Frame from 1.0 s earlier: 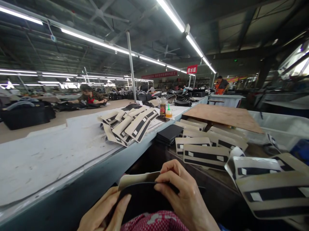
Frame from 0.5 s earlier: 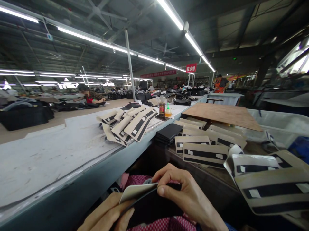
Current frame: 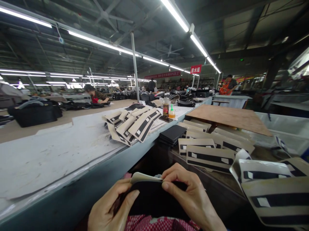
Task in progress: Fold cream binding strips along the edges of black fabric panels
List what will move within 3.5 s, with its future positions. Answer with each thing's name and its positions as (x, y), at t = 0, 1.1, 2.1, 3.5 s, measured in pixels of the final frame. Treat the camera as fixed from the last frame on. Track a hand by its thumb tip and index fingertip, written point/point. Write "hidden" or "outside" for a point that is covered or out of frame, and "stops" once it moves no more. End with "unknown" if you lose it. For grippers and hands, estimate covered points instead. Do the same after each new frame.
black fabric panel with cream backing: (151, 198) (150, 207) (150, 205) (157, 199)
left hand: (134, 189)/(137, 187) (134, 183)/(135, 198) (127, 182)/(125, 194) (143, 182)/(146, 187)
right hand: (161, 179)/(163, 190) (166, 188)/(167, 201) (161, 179)/(162, 193) (149, 178)/(156, 184)

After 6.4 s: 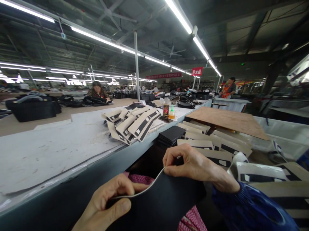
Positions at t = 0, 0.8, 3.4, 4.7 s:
black fabric panel with cream backing: (159, 202) (161, 195) (160, 191) (162, 198)
left hand: (131, 194)/(134, 194) (137, 188)/(149, 176) (144, 189)/(143, 180) (152, 172)/(159, 167)
right hand: (163, 171)/(169, 173) (166, 170)/(170, 174) (166, 157)/(175, 164) (160, 173)/(170, 188)

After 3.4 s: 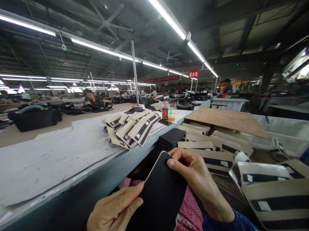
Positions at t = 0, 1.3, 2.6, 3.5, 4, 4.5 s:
black fabric panel with cream backing: (159, 196) (161, 202) (154, 187) (159, 199) (165, 199) (163, 184)
left hand: (144, 194)/(143, 185) (152, 176)/(158, 171) (143, 173)/(147, 175) unknown
right hand: (164, 161)/(174, 167) (159, 177)/(169, 192) (166, 161)/(171, 160) (151, 178)/(149, 172) (160, 178)/(157, 180) (196, 153)/(193, 162)

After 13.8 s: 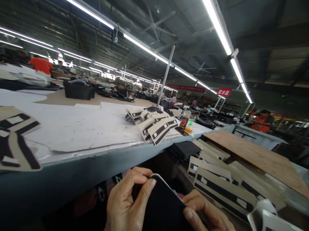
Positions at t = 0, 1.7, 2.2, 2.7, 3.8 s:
black fabric panel with cream backing: (162, 207) (170, 208) (171, 210) (167, 204) (168, 191)
left hand: (150, 177)/(151, 191) (158, 179)/(150, 178) unknown

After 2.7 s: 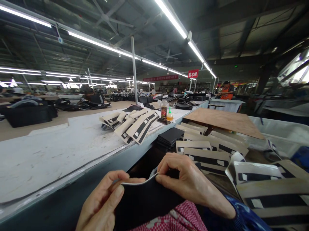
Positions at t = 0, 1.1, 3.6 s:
black fabric panel with cream backing: (145, 202) (151, 186) (168, 200)
right hand: (158, 176)/(162, 182) (161, 182)/(150, 177) (160, 178)/(164, 173)

